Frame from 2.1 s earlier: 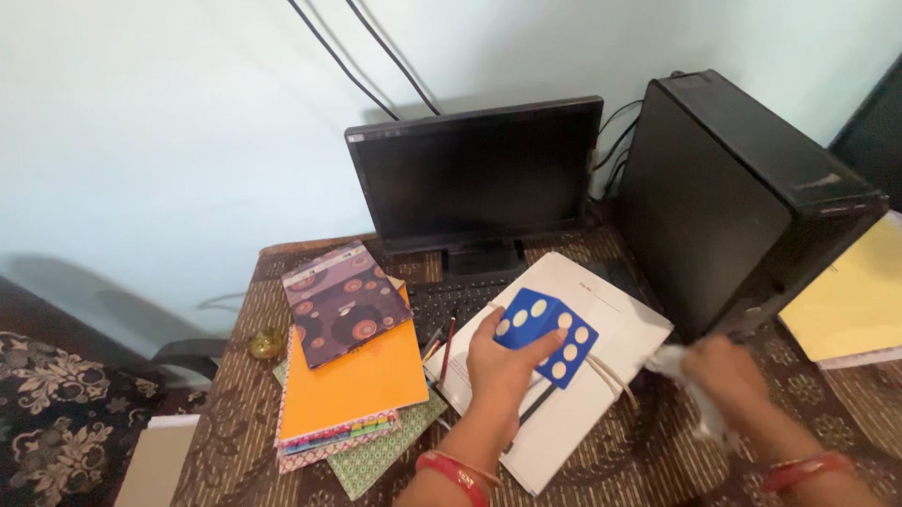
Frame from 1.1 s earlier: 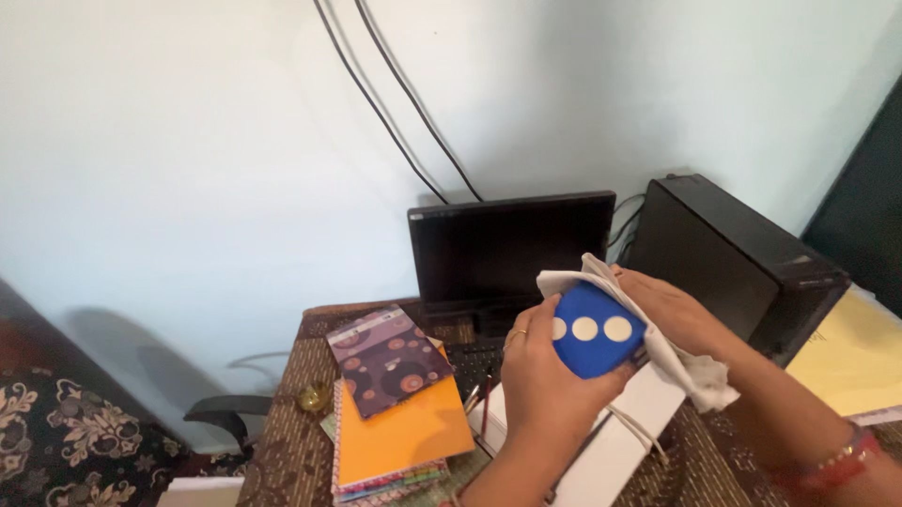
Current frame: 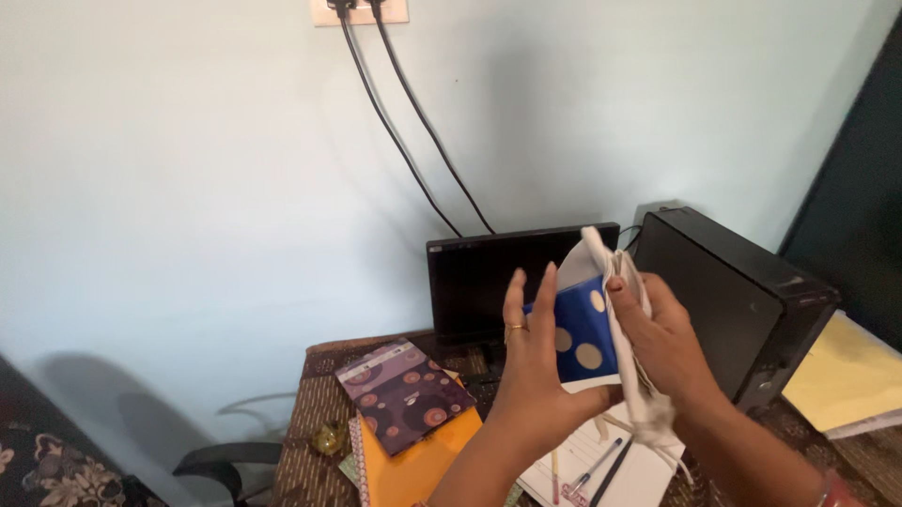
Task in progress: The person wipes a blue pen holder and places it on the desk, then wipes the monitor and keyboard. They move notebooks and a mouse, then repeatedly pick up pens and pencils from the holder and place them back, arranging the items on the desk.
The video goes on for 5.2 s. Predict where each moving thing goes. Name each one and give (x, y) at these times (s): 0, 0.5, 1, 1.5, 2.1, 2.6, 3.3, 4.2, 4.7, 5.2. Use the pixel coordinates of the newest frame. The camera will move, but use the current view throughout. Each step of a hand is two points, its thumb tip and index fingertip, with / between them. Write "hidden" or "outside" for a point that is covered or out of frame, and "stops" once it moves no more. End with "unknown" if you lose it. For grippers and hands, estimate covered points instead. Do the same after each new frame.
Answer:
blue dice pen holder: (581, 332) (645, 326) (593, 290) (589, 297) (594, 325) (552, 285) (570, 278) (467, 361) (468, 437) (478, 434)
white cloth: (620, 317) (697, 257) (643, 305) (633, 273) (625, 352) (657, 285) (622, 327) (541, 397) (554, 436) (652, 442)
left hand: (624, 397)/(546, 270) (691, 368)/(573, 281) (639, 328)/(591, 254) (583, 327)/(580, 236) (592, 360)/(649, 288) (584, 287)/(510, 248) (595, 275)/(529, 244) (483, 397)/(442, 341) (475, 472)/(453, 405) (492, 466)/(460, 408)
right hand: (620, 286)/(606, 297) (702, 248)/(690, 234) (673, 363)/(627, 325) (610, 327)/(595, 291) (621, 373)/(608, 352) (649, 298)/(634, 263) (616, 230)/(568, 237) (519, 359)/(510, 368) (554, 392)/(546, 405) (628, 408)/(630, 412)

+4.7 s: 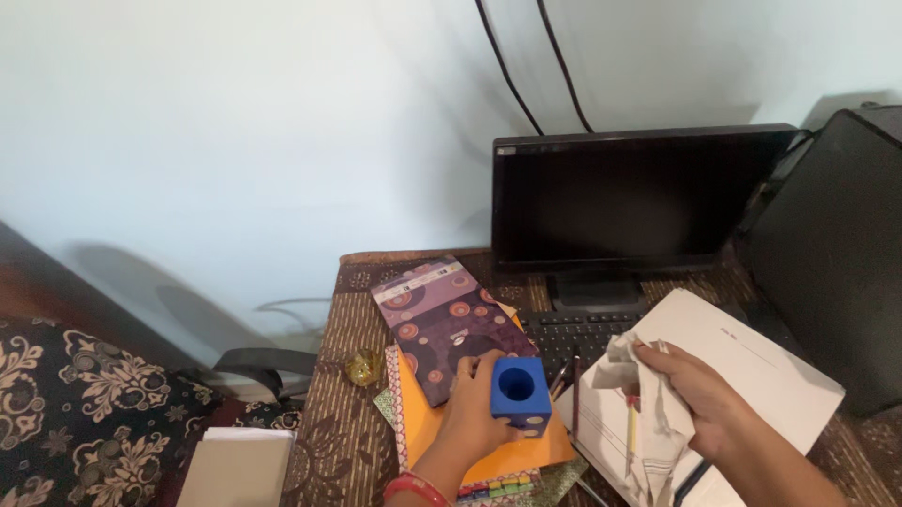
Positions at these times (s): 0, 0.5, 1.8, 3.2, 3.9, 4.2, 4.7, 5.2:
white cloth: (637, 411) (770, 432) (825, 405) stops
yellow pen with red cap: (630, 430) (630, 430) (614, 358) (500, 361) stops
clear pen with black cap: (558, 377) (558, 377) hidden hidden (591, 377) (593, 335) (519, 348) hidden
left hand: (525, 436)/(504, 351) (548, 433)/(512, 357) (534, 424)/(513, 358) (522, 439)/(485, 359) (523, 436)/(486, 356) (519, 435)/(486, 357) (507, 437)/(487, 357) (521, 440)/(483, 359)
right hand: (642, 353)/(627, 363) (741, 381)/(739, 382) (652, 363)/(644, 361) (565, 405)/(561, 381) (597, 383)/(599, 382) (619, 314)/(642, 294) (516, 378)/(531, 333) (610, 410)/(629, 397)

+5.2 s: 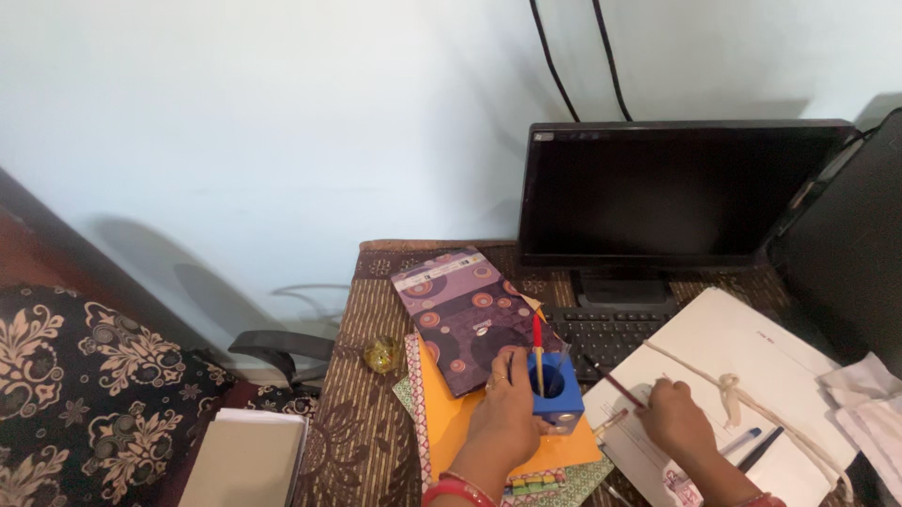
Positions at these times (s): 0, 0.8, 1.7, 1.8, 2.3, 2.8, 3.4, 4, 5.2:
blue dice pen holder: (555, 392) (555, 392) (551, 391) (551, 393) (553, 391) (552, 392) (549, 390) (549, 389) (615, 375)
red pencil with black end: (616, 384) (578, 353) (563, 360) stops
yellow pen with red tip: (612, 421) hidden (620, 356) (623, 318) (554, 365) stops
clear pen with blue cap: (738, 442) (738, 442) (738, 442) (738, 442) (738, 442) (738, 442) (658, 408) (571, 370) (754, 355)
left hand: (554, 434)/(516, 350) (553, 431)/(517, 347) (550, 432)/(516, 348) (548, 433)/(516, 348) (548, 430)/(519, 345) (548, 431)/(518, 349) (552, 427)/(517, 343) (544, 429)/(517, 348) (643, 411)/(598, 339)
right hand: (638, 411)/(658, 399) (568, 376)/(569, 366) (675, 356)/(671, 355) (688, 316)/(684, 313) (578, 349)/(580, 336) (675, 392)/(676, 379) (696, 403)/(697, 400) (569, 379)/(572, 362) (863, 442)/(843, 412)

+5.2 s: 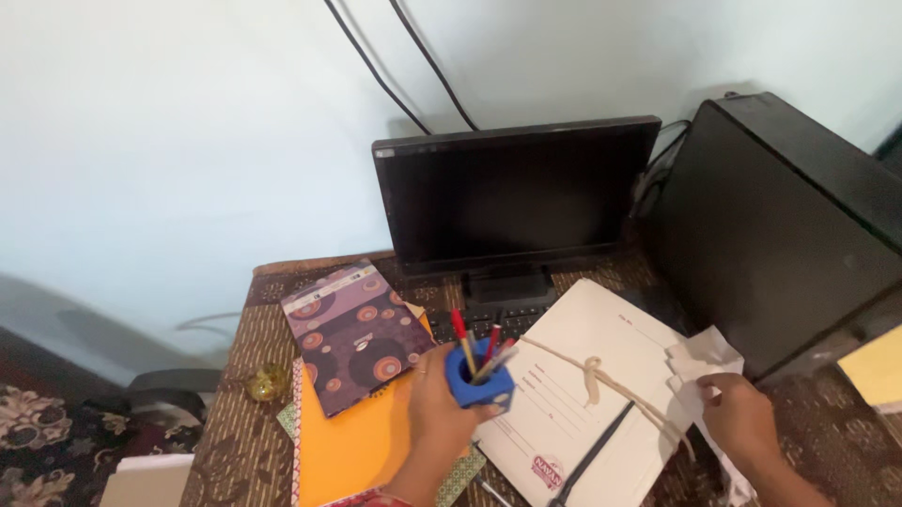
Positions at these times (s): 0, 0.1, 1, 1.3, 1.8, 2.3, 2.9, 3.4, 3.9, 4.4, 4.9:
blue dice pen holder: (479, 376) (463, 377) (403, 401) stops
white cloth: (709, 380) (714, 376) (636, 322) (670, 338) (719, 408) (626, 300) (498, 312) (521, 279) (539, 282) (484, 286) (508, 292)
white file folder tied with string: (589, 394) (589, 394) (594, 389) (600, 410) (636, 448) (618, 373) stops
left hand: (499, 409)/(456, 344) (481, 410)/(440, 350) (536, 416)/(528, 371) (527, 406)/(496, 371) (561, 450)/(536, 401) (523, 432)/(485, 357) (514, 432)/(484, 367) (494, 387)/(484, 360) (494, 387)/(481, 360) (498, 387)/(484, 358) (514, 418)/(483, 357)
right hand: (710, 405)/(696, 379) (705, 394)/(700, 377) (624, 348)/(637, 329) (671, 356)/(680, 339) (738, 434)/(730, 410) (618, 339)/(633, 309) (538, 369)/(487, 340) (531, 309)/(515, 288) (572, 310)/(547, 298) (515, 309)/(486, 290) (545, 322)/(517, 302)

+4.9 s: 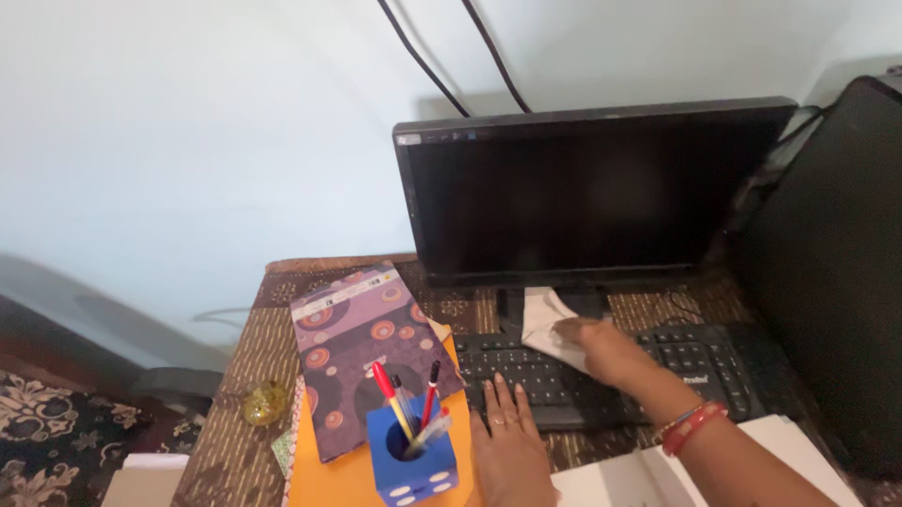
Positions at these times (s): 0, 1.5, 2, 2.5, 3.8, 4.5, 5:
white cloth: (551, 325) (481, 178) (698, 94) (494, 250) (548, 265) (665, 265) (546, 323)
left hand: (548, 477)/(515, 394) (418, 133)/(405, 117) (418, 135)/(397, 108) (417, 136)/(399, 113) (428, 204)/(405, 118) stops
right hand: (596, 357)/(562, 328) (437, 175)/(419, 133) (722, 137)/(738, 78) (444, 283)/(428, 255) (525, 316)/(488, 288) (683, 307)/(682, 284) (543, 351)/(522, 328)

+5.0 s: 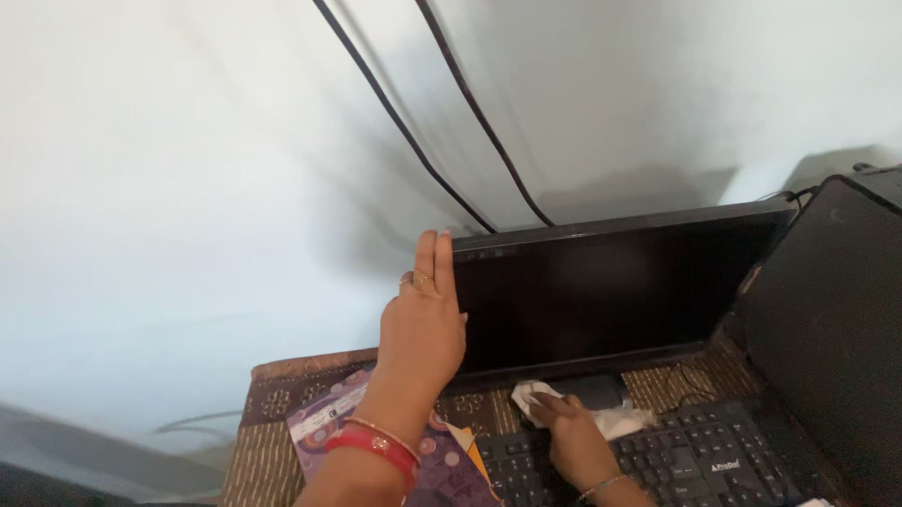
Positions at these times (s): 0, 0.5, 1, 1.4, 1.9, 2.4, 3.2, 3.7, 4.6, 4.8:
white cloth: (575, 410) (707, 415) (685, 408) (694, 416) (727, 413) outside outside stops
purple patterned notebook: (378, 451) (378, 451) (378, 451) (378, 451) (378, 451) (378, 451) (378, 451) (378, 451) (384, 453) (402, 453)
left hand: (462, 319)/(437, 233) (616, 409)/(596, 331) outside/(542, 425) outside/(555, 417) outside/(533, 461) (615, 498)/(596, 451) outside outside outside outside
right hand: (566, 432)/(540, 409) (734, 430)/(708, 408) outside/(669, 394) outside/(662, 405) (747, 409)/(714, 400) (679, 506)/(658, 493) outside/(493, 502) outside (453, 497)/(477, 446) (478, 497)/(499, 456)

